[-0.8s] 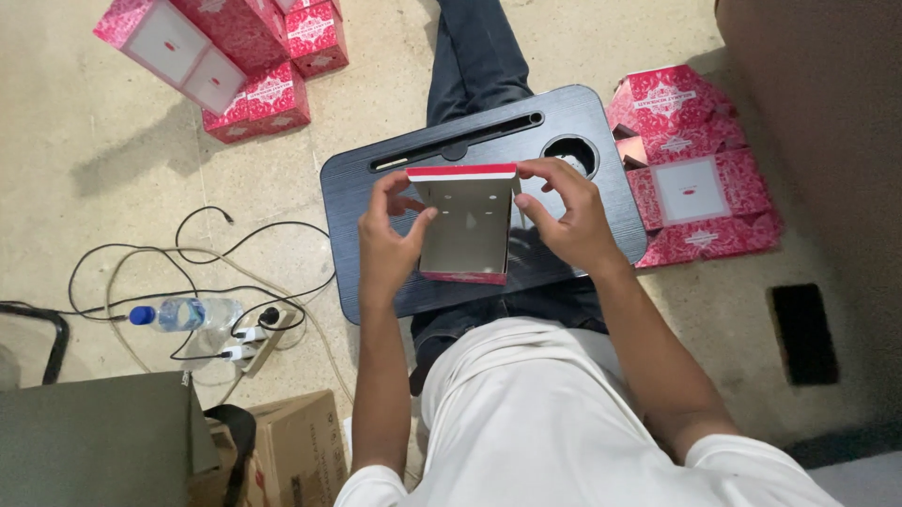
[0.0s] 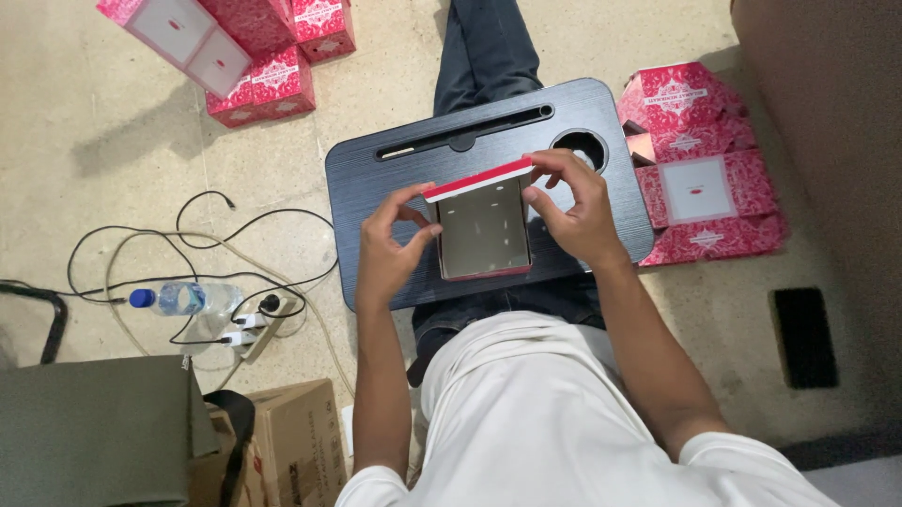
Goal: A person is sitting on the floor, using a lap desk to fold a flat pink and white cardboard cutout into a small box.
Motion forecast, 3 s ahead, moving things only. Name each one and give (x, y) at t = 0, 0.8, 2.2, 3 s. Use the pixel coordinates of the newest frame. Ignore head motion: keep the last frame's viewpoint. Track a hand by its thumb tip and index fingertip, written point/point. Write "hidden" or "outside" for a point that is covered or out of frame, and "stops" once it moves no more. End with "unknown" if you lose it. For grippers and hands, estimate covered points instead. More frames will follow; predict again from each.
left hand: (441, 227)/(428, 184) (443, 227)/(428, 188) (454, 244)/(446, 216) (451, 236)/(445, 219)
right hand: (525, 187)/(526, 156) (527, 191)/(526, 160) (516, 224)/(515, 200) (520, 215)/(521, 200)

